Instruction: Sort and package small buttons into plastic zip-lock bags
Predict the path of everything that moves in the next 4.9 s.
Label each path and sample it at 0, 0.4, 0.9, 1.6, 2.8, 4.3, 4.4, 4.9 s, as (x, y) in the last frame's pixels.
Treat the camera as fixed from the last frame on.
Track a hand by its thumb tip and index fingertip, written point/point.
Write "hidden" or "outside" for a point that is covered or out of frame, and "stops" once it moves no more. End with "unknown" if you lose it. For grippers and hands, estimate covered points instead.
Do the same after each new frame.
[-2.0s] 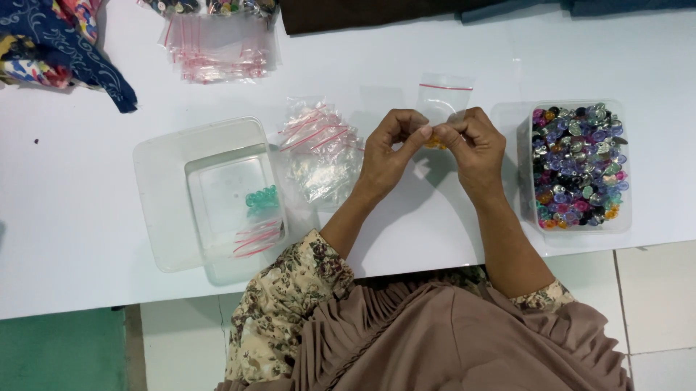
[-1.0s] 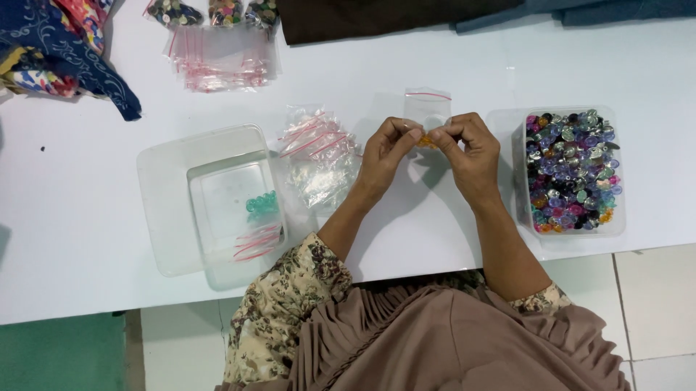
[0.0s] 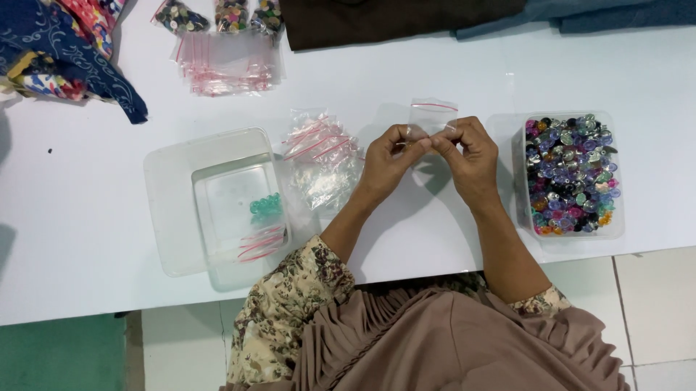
zip-lock bag of orange buttons: (433, 123) (447, 123) (446, 133) (446, 111) (429, 131) (442, 141) (442, 139) (452, 148)
left hand: (431, 144)/(425, 138) (439, 151)/(432, 148) (437, 148)/(432, 146) (399, 123)/(406, 119) (425, 135)/(425, 138) (435, 162)/(435, 156) (434, 163)/(434, 155) (441, 168)/(439, 162)
right hand: (434, 136)/(434, 139) (436, 140)/(435, 133) (440, 136)/(438, 134) (449, 126)/(447, 126) (436, 135)/(435, 137) (435, 149)/(438, 141) (429, 153)/(434, 146) (444, 144)/(445, 139)

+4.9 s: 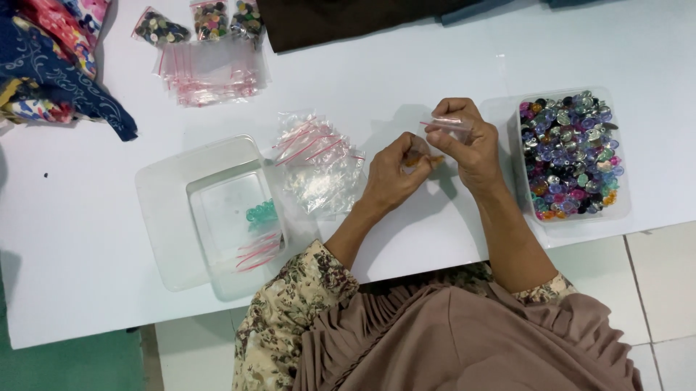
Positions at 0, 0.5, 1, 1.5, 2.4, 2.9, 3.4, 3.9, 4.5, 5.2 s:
zip-lock bag of orange buttons: (437, 139) (421, 130) (426, 127) (426, 125) (420, 128) (417, 126) (417, 127) (422, 127) (414, 124) (415, 132)
left hand: (428, 160)/(426, 155) (413, 144)/(414, 140) (425, 148)/(422, 143) (425, 144)/(421, 142) (398, 121)/(398, 114) (416, 135)/(415, 130) (419, 139)/(417, 132) (422, 140)/(420, 132) (409, 134)/(408, 128) (412, 140)/(408, 135)
right hand: (428, 136)/(430, 130) (412, 149)/(414, 134) (434, 129)/(433, 122) (431, 127)/(432, 121) (425, 131)/(426, 122) (424, 135)/(427, 125) (445, 121)/(443, 115) (427, 132)/(427, 127) (409, 150)/(415, 141) (398, 161)/(402, 154)

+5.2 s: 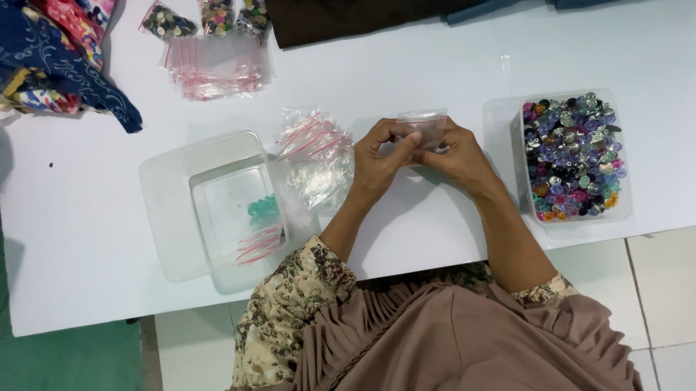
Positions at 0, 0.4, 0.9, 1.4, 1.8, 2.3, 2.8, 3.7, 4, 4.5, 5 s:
zip-lock bag of orange buttons: (422, 130) (420, 130) (415, 124) (430, 129) (426, 130) (423, 133) (430, 137) (430, 136) (432, 140) (430, 141) (425, 141)
right hand: (405, 159)/(408, 152) (402, 157)/(408, 153) (429, 136)/(425, 125) (426, 136)/(427, 126) (432, 133)/(435, 126) (427, 141)/(428, 125) (441, 128)/(440, 123) (441, 129)/(441, 122) (440, 129)/(439, 125) (404, 153)/(408, 150) (398, 159)/(401, 152)

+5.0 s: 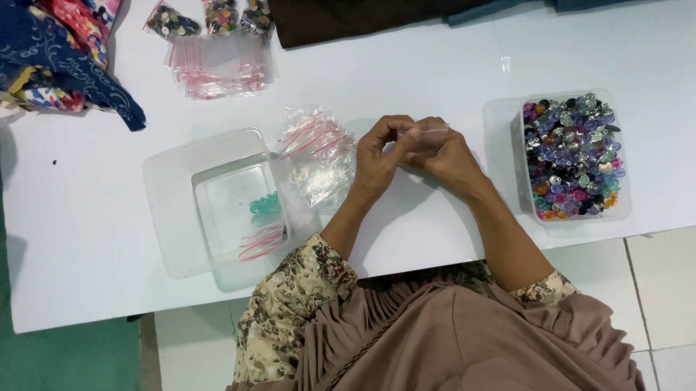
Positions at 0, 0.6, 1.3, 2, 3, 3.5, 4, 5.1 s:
zip-lock bag of orange buttons: (425, 138) (422, 131) (304, 202) (264, 209) (266, 214) (260, 208) stops
left hand: (416, 132)/(416, 127) (408, 130)/(409, 125) (248, 247)/(249, 239) (240, 232)/(234, 227) (252, 239)/(253, 238) (292, 249)/(289, 221) (532, 189)/(539, 178) (574, 174)/(582, 156)
right hand: (398, 157)/(401, 150) (405, 148)/(404, 140) (290, 221)/(282, 213) (246, 218)/(245, 216) (249, 239)/(253, 231) (359, 243)/(347, 227) (608, 217)/(607, 203) (590, 173)/(599, 162)

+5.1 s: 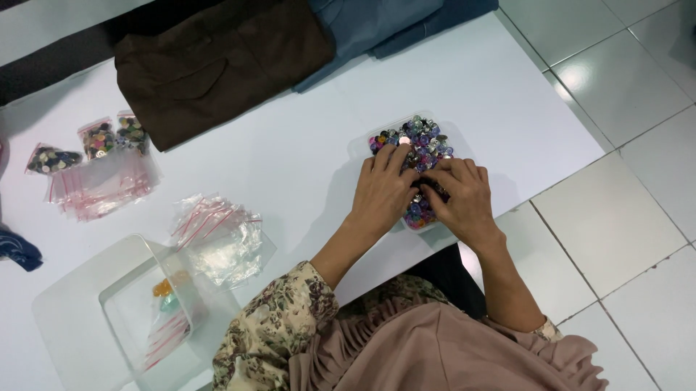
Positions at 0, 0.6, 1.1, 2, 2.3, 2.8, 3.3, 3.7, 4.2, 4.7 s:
black button: hidden hidden (369, 192) (304, 205) (305, 203) (296, 207) stops
black button: hidden hidden (415, 182) (314, 199) (316, 198) (305, 201) stops
black button: hidden hidden hidden hidden hidden hidden hidden (321, 209) (302, 222) (303, 223)
black button: hidden hidden hidden hidden hidden hidden hidden (346, 204) (315, 215) (314, 215)
left hand: (413, 191)/(411, 176) (386, 190)/(383, 177) (365, 198)/(362, 187) (300, 212)/(295, 203) (302, 210)/(298, 196) (386, 191)/(380, 182) (390, 191)/(384, 182) (322, 213)/(314, 207) (305, 225)/(296, 221) (312, 218)/(305, 211)
right hand: (424, 186)/(426, 176) (410, 186)/(412, 178) (411, 186)/(416, 180) (308, 206)/(312, 202) (311, 205)/(312, 199) (406, 190)/(409, 181) (407, 188)/(408, 178) (343, 207)/(338, 197) (313, 219)/(309, 211) (324, 217)/(318, 208)

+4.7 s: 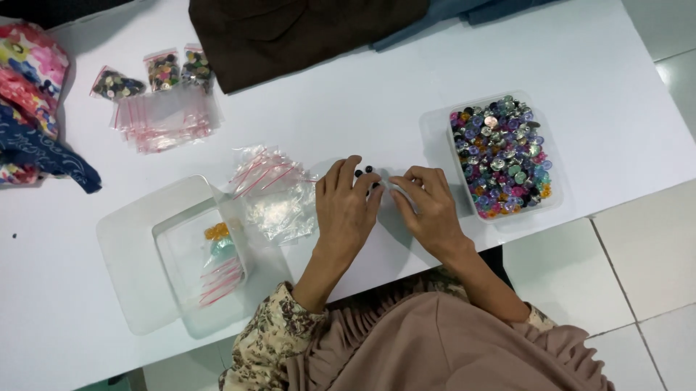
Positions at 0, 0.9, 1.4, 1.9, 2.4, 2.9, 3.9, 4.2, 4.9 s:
left hand: (380, 187)/(374, 179) (460, 155)/(461, 147) (460, 155)/(460, 150) (462, 159)/(459, 152) (458, 154)/(463, 150) (459, 150)/(461, 146) (371, 211)/(362, 207) (368, 210)/(361, 205) (417, 202)/(419, 195)
right hand: (395, 188)/(391, 178) (480, 167)/(486, 162) (471, 167)/(481, 161) (474, 170)/(481, 161) (469, 174)/(480, 169) (481, 169)/(488, 161) (383, 206)/(379, 199) (382, 205)/(377, 198) (429, 219)/(427, 209)

